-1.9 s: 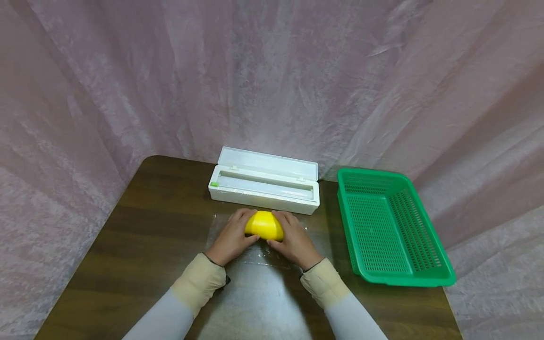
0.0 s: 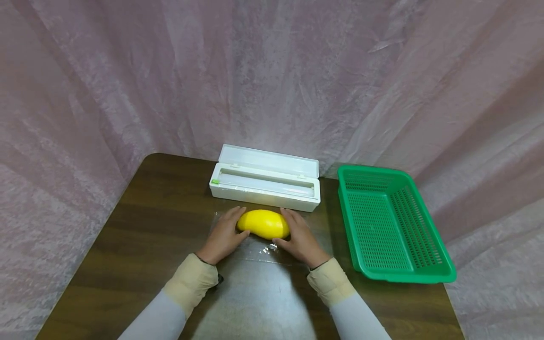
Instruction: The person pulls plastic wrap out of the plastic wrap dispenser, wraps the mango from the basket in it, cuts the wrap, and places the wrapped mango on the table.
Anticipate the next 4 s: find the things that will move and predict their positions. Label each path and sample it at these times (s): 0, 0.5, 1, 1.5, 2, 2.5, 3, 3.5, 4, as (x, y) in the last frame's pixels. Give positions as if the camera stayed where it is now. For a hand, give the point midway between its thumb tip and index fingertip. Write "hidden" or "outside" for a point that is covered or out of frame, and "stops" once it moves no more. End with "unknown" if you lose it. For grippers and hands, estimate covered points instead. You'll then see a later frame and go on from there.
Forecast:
left hand: (245, 219) (226, 228) (211, 251) (210, 252) (209, 251) (208, 248) (217, 252) (214, 252) (213, 248)
right hand: (275, 223) (291, 235) (301, 262) (303, 263) (305, 263) (306, 259) (305, 254) (307, 246) (308, 246)

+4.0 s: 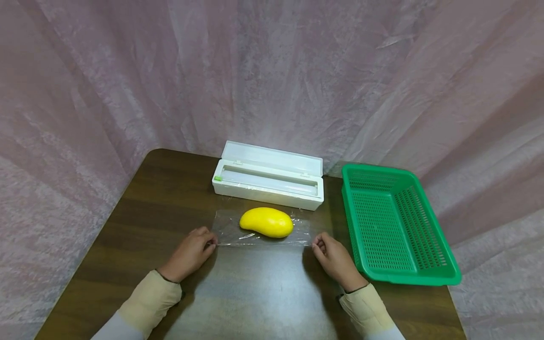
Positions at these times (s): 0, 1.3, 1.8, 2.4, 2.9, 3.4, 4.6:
clear plastic wrap sheet: (263, 234) (265, 225) stops
left hand: (215, 245) (216, 220) (217, 214) (220, 210) stops
right hand: (311, 245) (313, 238) (313, 235) (313, 228) (309, 225) (288, 235) (292, 229)

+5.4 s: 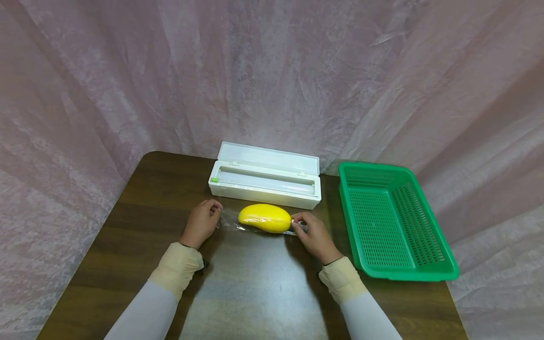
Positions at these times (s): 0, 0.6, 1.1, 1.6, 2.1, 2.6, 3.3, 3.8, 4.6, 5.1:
left hand: (218, 208) (220, 209) (221, 209) (223, 204) (245, 219) (262, 227) (264, 218) (265, 214) (265, 210) (264, 208)
right hand: (291, 223) (290, 222) (289, 221) (289, 221) (289, 221) (289, 221) (289, 219) (291, 216) (272, 225) (272, 222)

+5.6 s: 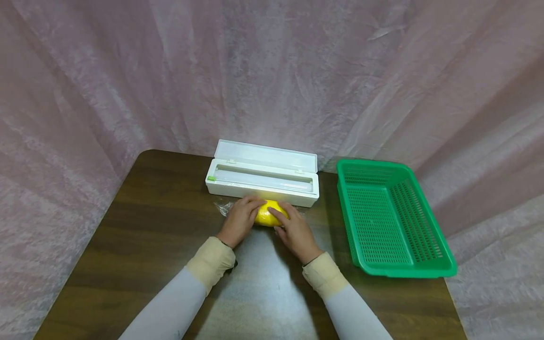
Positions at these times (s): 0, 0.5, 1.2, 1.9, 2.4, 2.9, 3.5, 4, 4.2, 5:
yellow mango: (267, 212) (266, 211) (267, 211) (266, 211) (266, 213) (267, 213) (268, 211) (269, 209) (270, 208) (273, 197)
clear plastic wrap sheet: (264, 212) (263, 210) (264, 209) (264, 209) (264, 207) (265, 205) (265, 201) (266, 201) (266, 200) (268, 193)
left hand: (260, 205) (258, 213) (256, 213) (257, 213) (255, 212) (254, 209) (254, 206) (255, 204) (256, 202) (252, 192)
right hand: (270, 218) (270, 216) (270, 216) (270, 215) (269, 215) (271, 215) (272, 215) (276, 211) (277, 210) (281, 201)

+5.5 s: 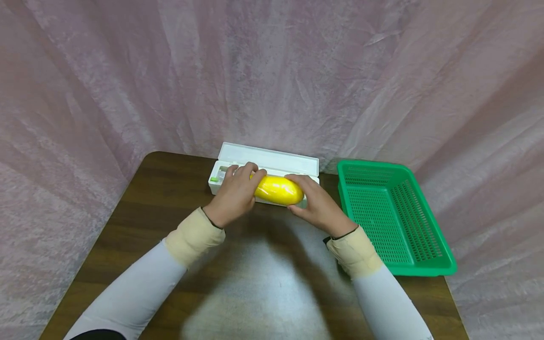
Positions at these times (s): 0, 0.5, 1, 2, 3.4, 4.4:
yellow mango: (277, 190) (278, 182) (280, 175) (284, 160) (289, 143) (289, 136)
clear plastic wrap sheet: (272, 188) (273, 183) (273, 178) (275, 172) (276, 167) (276, 163)
left hand: (255, 184) (256, 177) (257, 169) (261, 155) (265, 139) (265, 132)
right hand: (284, 192) (286, 184) (289, 176) (293, 163) (300, 146) (302, 140)

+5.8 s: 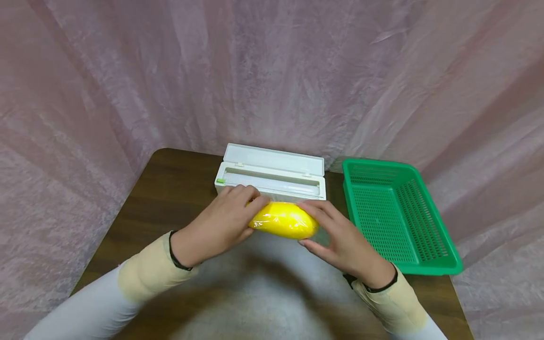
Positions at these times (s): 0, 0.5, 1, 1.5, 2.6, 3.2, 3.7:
yellow mango: (282, 220) (280, 241) (274, 253) (270, 257) (269, 256) (269, 253) (269, 247)
clear plastic wrap sheet: (274, 200) (273, 214) (269, 220) stops
left hand: (259, 215) (258, 238) (255, 255) (256, 257) (257, 255) (259, 251) (258, 247)
right hand: (297, 224) (290, 245) (285, 255) (280, 258) (278, 257) (281, 252) (273, 259)

